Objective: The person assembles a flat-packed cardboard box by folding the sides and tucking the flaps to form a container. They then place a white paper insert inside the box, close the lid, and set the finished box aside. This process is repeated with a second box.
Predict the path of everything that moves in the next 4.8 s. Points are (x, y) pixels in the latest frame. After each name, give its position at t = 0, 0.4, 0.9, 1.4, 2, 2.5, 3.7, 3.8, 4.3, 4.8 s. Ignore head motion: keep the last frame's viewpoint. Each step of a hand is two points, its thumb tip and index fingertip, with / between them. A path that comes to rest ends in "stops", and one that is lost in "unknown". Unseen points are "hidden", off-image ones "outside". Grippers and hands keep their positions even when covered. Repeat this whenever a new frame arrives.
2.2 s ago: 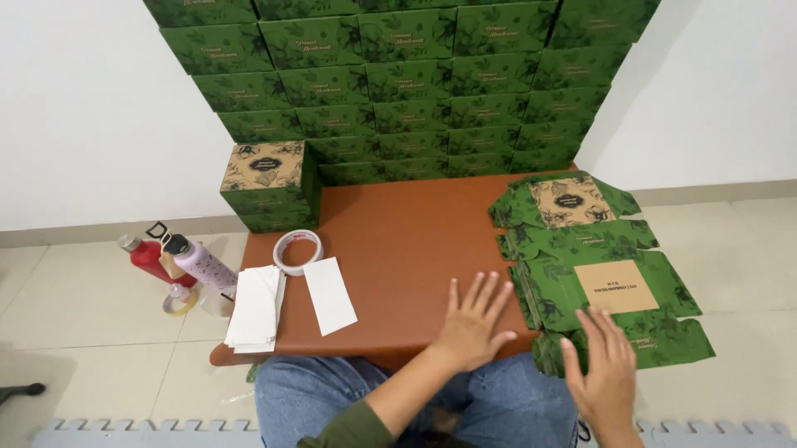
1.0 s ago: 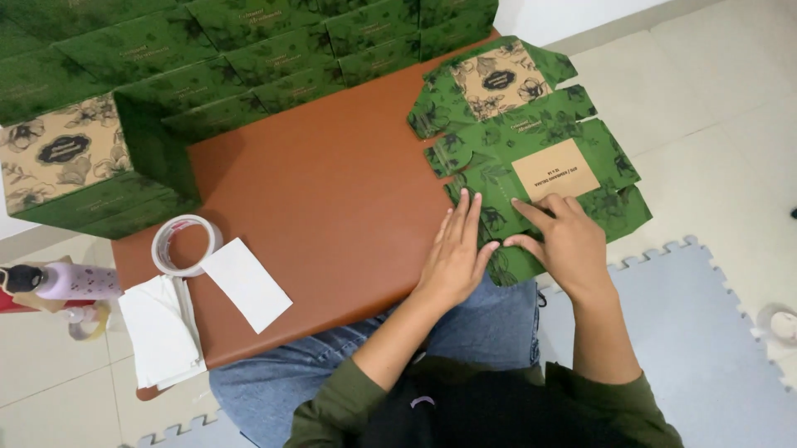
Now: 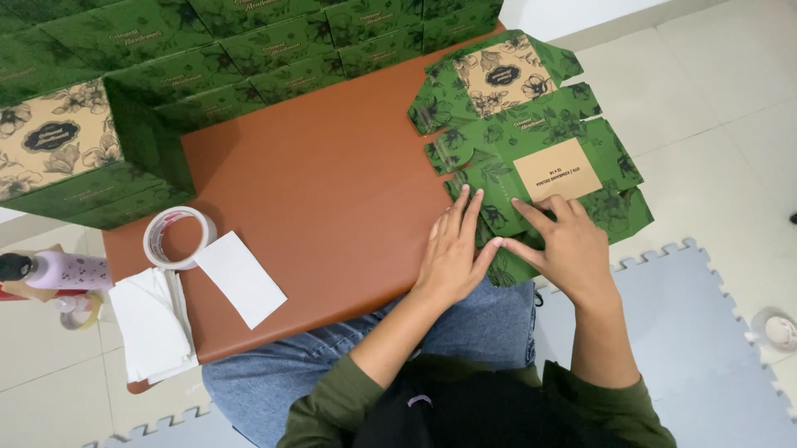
green floral cardboard box: (534, 153) (534, 153) (534, 153) (535, 154) (541, 153) (581, 95) (334, 197) (332, 194) (333, 192) (353, 233)
left hand: (501, 241)/(480, 191) (500, 243)/(483, 191) (497, 240)/(478, 191) (492, 244)/(478, 191) (494, 247)/(479, 195) (492, 241)/(484, 204) (312, 293)/(301, 287) (306, 278)/(289, 272) (328, 289)/(306, 262) (289, 330)/(298, 306)
right hand: (501, 242)/(515, 208) (510, 239)/(513, 204) (509, 238)/(514, 206) (498, 245)/(515, 205) (512, 219)/(526, 211) (647, 168)/(647, 160) (379, 300)/(360, 281) (339, 307)/(318, 283) (383, 280)/(374, 229) (449, 291)/(422, 275)

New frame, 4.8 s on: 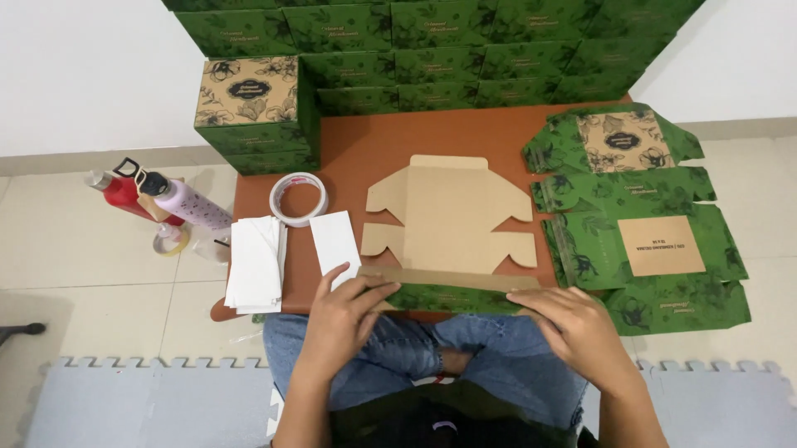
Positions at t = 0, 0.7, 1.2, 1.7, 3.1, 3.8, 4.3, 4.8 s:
green floral cardboard box: (448, 239) (447, 235) (437, 225) (439, 225) (421, 240) (438, 188) (435, 176) (449, 211)
left hand: (379, 303)/(397, 283) (440, 271)/(424, 235) (419, 248)/(418, 217) (428, 245)/(421, 217) (410, 293)/(395, 258) (464, 322)/(473, 278) (402, 254)/(408, 246) (408, 295)/(419, 293)
right hand: (531, 318)/(510, 294) (468, 282)/(483, 258) (461, 263)/(487, 222) (471, 218)/(478, 190) (409, 230)/(429, 185) (491, 128)/(500, 93) (511, 251)/(494, 247) (513, 303)/(508, 276)

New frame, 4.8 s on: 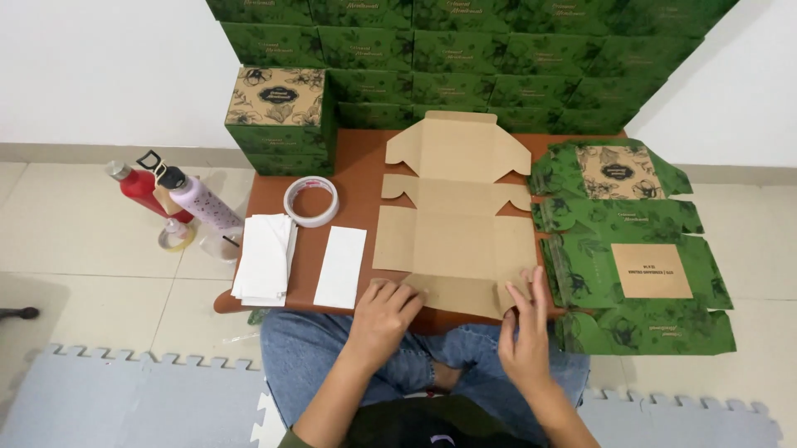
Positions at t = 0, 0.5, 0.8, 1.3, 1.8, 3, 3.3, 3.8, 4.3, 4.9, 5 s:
green floral cardboard box: (455, 218) (449, 215) (446, 214) (443, 212) (441, 211) (436, 213) (443, 213) (446, 219) (447, 240) stops
left hand: (410, 295)/(420, 294) (425, 312)/(423, 298) (442, 319)/(437, 284) (456, 314)/(455, 297) (399, 313)/(404, 295) (444, 310)/(411, 279) (445, 312)/(424, 271) (440, 242)/(434, 214) (442, 267)/(419, 235) (427, 224)/(421, 210) (427, 218)/(419, 206)
right hand: (510, 311)/(506, 284) (489, 299)/(505, 283) (492, 295)/(515, 278) (487, 300)/(477, 286) (483, 298)/(496, 274) (473, 243)/(462, 214) (475, 244)/(460, 215) (471, 248)/(454, 220) (474, 271)/(467, 241) (482, 218)/(479, 206) (480, 215)/(483, 199)

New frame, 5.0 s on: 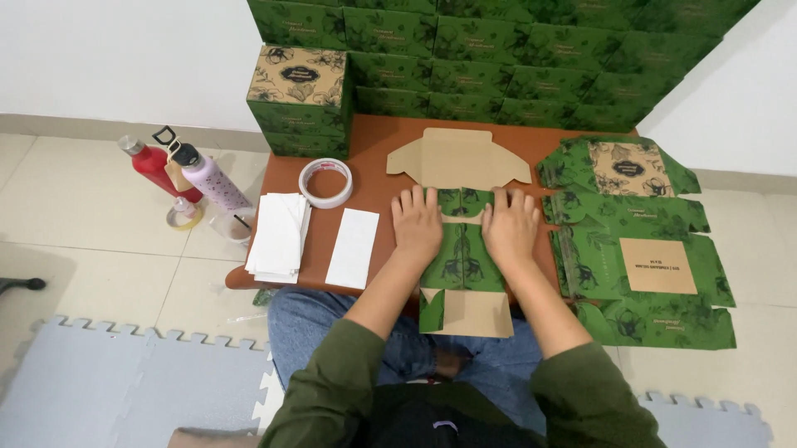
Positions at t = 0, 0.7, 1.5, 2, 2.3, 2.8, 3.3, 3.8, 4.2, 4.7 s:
green floral cardboard box: (461, 228) (464, 229) (462, 216) (460, 211) (462, 215) (484, 221) (469, 228) (456, 219) (452, 216) (476, 225)
left hand: (438, 209)/(431, 198) (437, 210)/(430, 182) (439, 159)/(433, 140) (436, 145)/(434, 130) (410, 169)/(442, 128) (439, 226)/(438, 229) (464, 269)/(464, 264) (465, 265)/(462, 267) (462, 260)/(466, 268) (457, 277)/(452, 281)
right hand: (490, 209)/(494, 193) (489, 183)/(479, 152) (485, 162)/(479, 142) (489, 150)/(484, 131) (558, 228)/(548, 200) (574, 275)/(562, 264) (491, 343)/(506, 313) (486, 290)/(495, 291) (479, 288)/(477, 284) (574, 299)/(554, 284)

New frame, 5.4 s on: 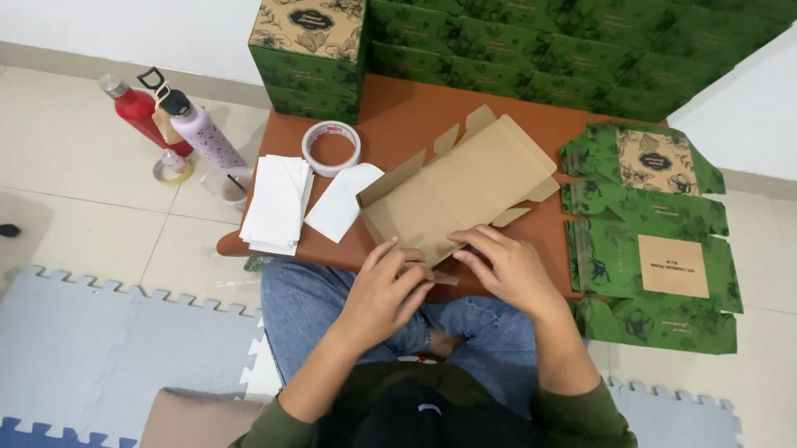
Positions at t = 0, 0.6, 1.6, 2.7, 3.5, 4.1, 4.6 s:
green floral cardboard box: (452, 195) (455, 186) (463, 192) (491, 195) (486, 202) (495, 194) (501, 190)
left hand: (430, 283)/(429, 279) (443, 255)/(436, 261) (445, 249)/(440, 250) (456, 279)/(460, 251) (478, 246)/(471, 248) (482, 265)/(480, 233) (425, 257)/(429, 227)
right hand: (454, 253)/(449, 242) (461, 243)/(458, 251) (516, 229)/(504, 231) (562, 228)/(544, 206) (503, 264)/(491, 248) (528, 269)/(518, 250) (499, 272)/(486, 267)

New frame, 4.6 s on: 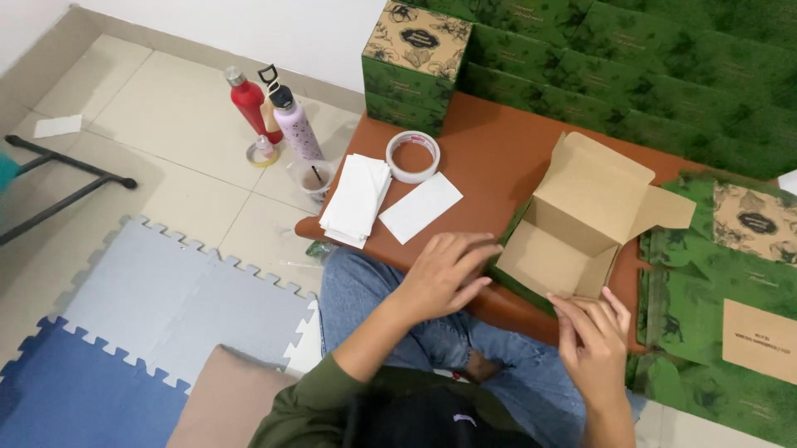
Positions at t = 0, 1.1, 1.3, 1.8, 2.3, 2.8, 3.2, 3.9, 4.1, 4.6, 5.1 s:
green floral cardboard box: (577, 227) (584, 223) (584, 223) (584, 223) (584, 223) (595, 225) (581, 245) (569, 245) (574, 242) (574, 244) (565, 248)
white paper insert: (421, 208) (578, 245) (574, 245) (551, 260) (558, 251) (561, 246) (561, 246) hidden hidden hidden hidden
left hand: (490, 278)/(499, 250) (562, 219)/(563, 217) (541, 224)/(548, 226) (535, 234)/(535, 240) (531, 228)/(531, 234) (537, 185)/(531, 156) (510, 234)/(520, 187) (487, 259)/(528, 229) (511, 270)/(529, 240) (518, 271)/(521, 265) (508, 279)/(510, 247)
right hand: (560, 308)/(548, 300) (595, 275)/(605, 241) (612, 256)/(620, 246) (569, 251)/(573, 260) (580, 240)/(583, 237) (657, 248)/(702, 209) (631, 278)/(646, 232) (626, 302)/(617, 271) (629, 308)/(630, 289) (610, 299)/(613, 292) (589, 314)/(601, 296)

